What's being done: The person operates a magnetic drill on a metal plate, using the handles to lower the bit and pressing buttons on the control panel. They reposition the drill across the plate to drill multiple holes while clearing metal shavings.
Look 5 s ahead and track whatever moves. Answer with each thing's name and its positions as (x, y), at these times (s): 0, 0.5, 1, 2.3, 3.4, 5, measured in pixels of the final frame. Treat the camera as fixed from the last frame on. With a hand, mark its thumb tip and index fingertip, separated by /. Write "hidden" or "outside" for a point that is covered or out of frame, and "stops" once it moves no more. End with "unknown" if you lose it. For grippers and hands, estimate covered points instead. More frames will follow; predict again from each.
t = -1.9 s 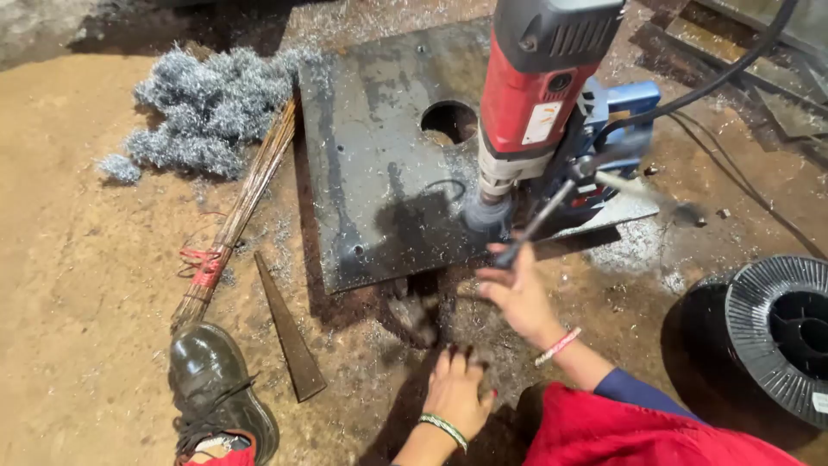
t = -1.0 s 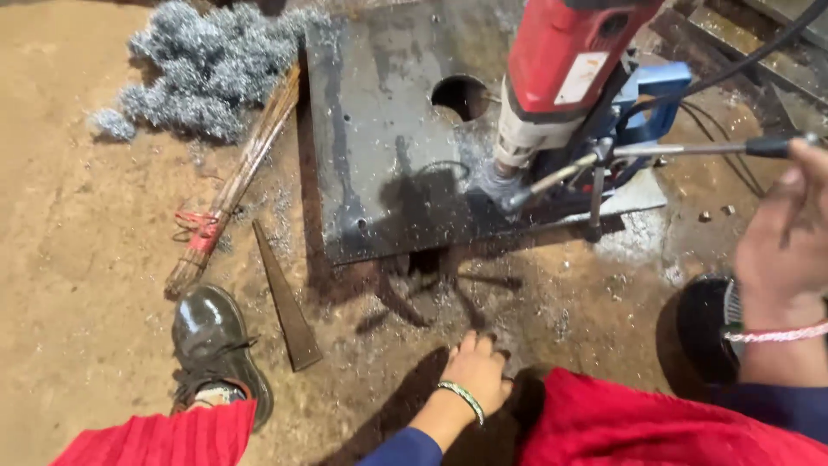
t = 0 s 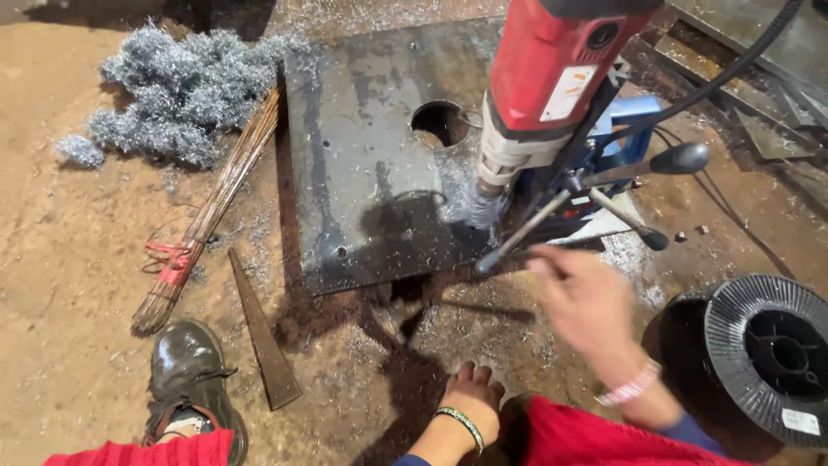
red and blue magnetic drill: (569, 123) (589, 120) (594, 128) (586, 110) (599, 125) (599, 125)
small clump of metal shavings: (471, 207) (471, 207) (471, 207) (386, 137) hidden hidden
left hand: (495, 416)/(497, 393) (514, 410)/(505, 389) (479, 318)/(475, 317) (402, 144)/(364, 109) (291, 409)/(282, 336) (514, 411)/(509, 339)
right hand: (541, 271)/(545, 258) (753, 180)/(750, 165) (549, 278)/(540, 273) (549, 270)/(542, 261) (567, 244)/(577, 216) unknown

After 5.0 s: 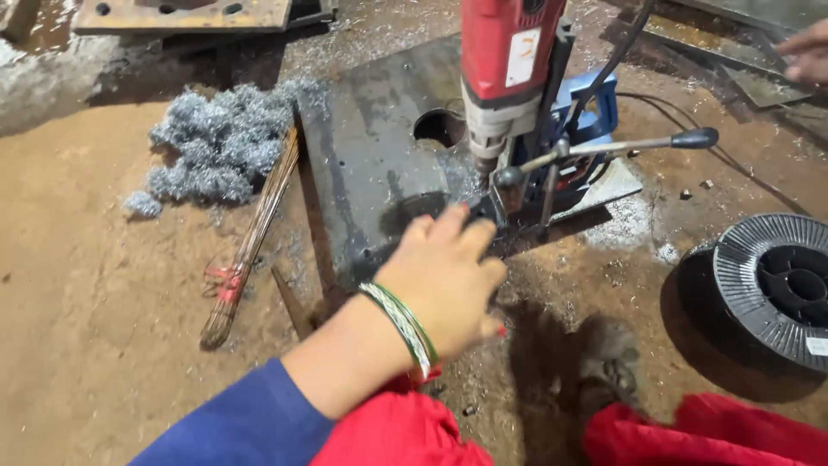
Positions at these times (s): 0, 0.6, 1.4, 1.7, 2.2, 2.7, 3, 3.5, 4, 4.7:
red and blue magnetic drill: (537, 104) (530, 33) (490, 0) outside (506, 19) (506, 12) (498, 13) outside outside (545, 6)
left hand: (494, 334)/(485, 277) (467, 168)/(442, 136) (455, 50)/(458, 26) (446, 78)/(441, 80) (471, 174)/(467, 165) (493, 64)/(491, 56) (494, 63)/(499, 52) (517, 120)/(515, 116) (621, 90)/(632, 52) unknown

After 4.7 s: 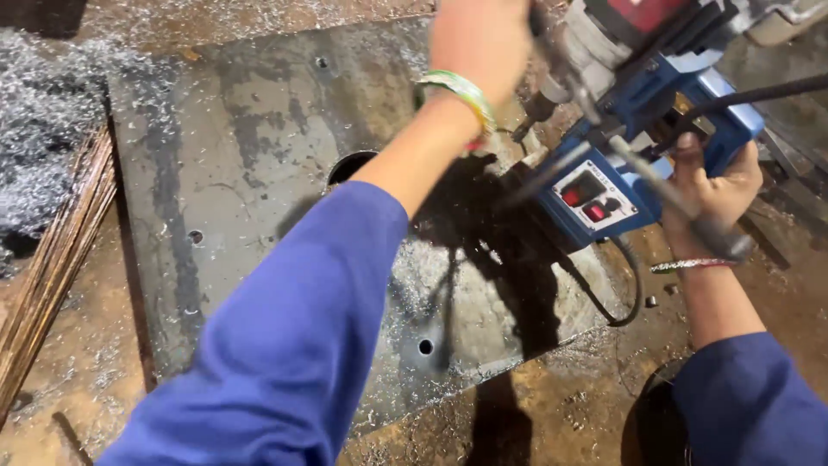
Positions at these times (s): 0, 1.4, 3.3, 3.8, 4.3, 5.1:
red and blue magnetic drill: (640, 104) (624, 114) (580, 104) (623, 108) (626, 99) (621, 101)

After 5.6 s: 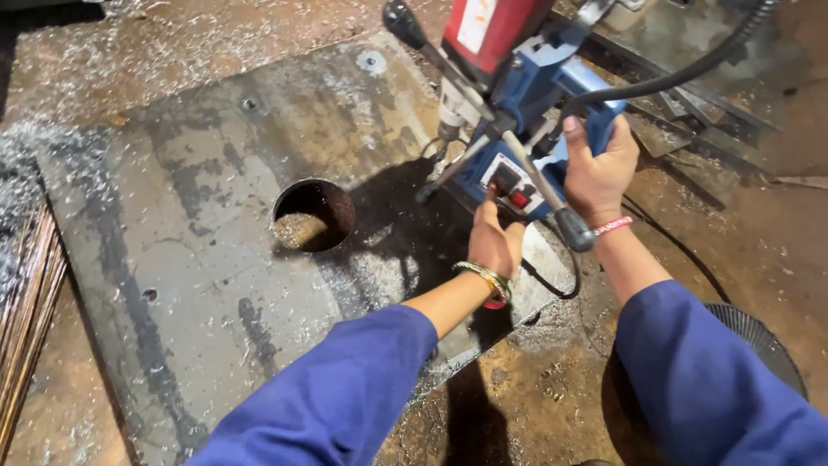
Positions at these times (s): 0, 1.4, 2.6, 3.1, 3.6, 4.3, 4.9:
red and blue magnetic drill: (528, 91) (539, 100) (536, 105) (544, 113) (548, 93) (544, 88) (544, 102)
left hand: (517, 226)/(494, 196) (491, 57)/(495, 54) (535, 291)/(550, 277) (473, 90)/(479, 48) unknown
right hand: (569, 119)/(583, 114) (566, 120)/(582, 115) (551, 151)/(596, 138) (521, 209)/(621, 176) (618, 94)/(607, 114) (622, 92)/(615, 112) (617, 94)/(610, 122)

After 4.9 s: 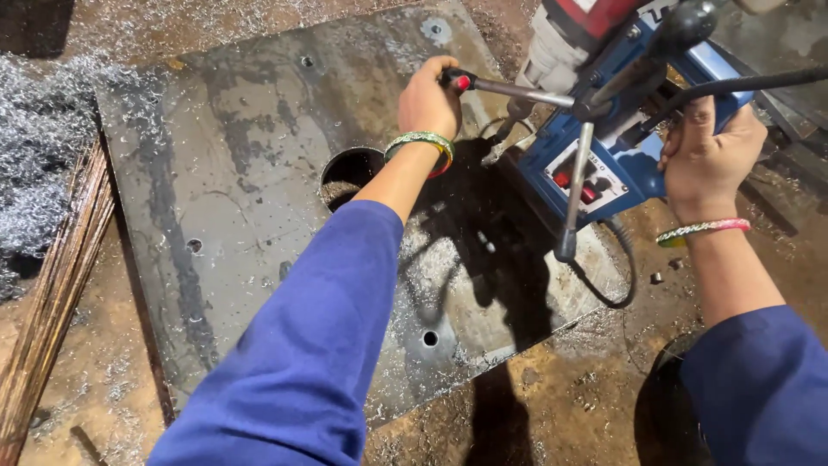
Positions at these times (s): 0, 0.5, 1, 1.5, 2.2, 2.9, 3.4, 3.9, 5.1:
red and blue magnetic drill: (615, 91) (607, 81) (603, 84) (605, 82) (595, 89) (607, 88) (607, 77) (602, 81) (593, 80)
left hand: (453, 81)/(452, 64) (459, 152)/(460, 135) (477, 172)/(473, 167) (469, 157)/(467, 154) (463, 180)/(468, 165) (496, 186)/(478, 186) (592, 227)/(586, 233) (589, 242)/(584, 244) (554, 198)/(556, 168)
right hand: (702, 88)/(686, 119) (694, 91)/(681, 123) (691, 89)/(680, 116) (690, 88)/(681, 115) (677, 91)/(670, 113) (681, 91)/(675, 114) (677, 87)/(672, 110) (675, 90)/(669, 106) (663, 92)/(660, 108)

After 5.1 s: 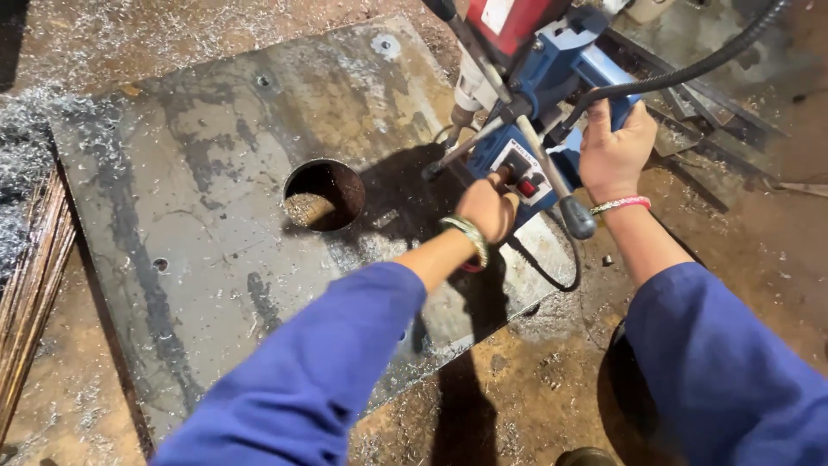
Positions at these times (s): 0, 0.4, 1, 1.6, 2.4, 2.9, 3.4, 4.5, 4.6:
red and blue magnetic drill: (533, 84) (551, 81) (542, 89) (555, 68) (544, 80) (550, 81) (543, 77) (583, 74) (587, 60)
right hand: (594, 91)/(594, 106) (603, 95)/(603, 112) (599, 99)/(598, 119) (604, 97)/(603, 113) (603, 96)/(599, 117) (610, 101)/(610, 117) (601, 234)/(606, 168) (573, 209)/(578, 227) (569, 211)/(573, 226)

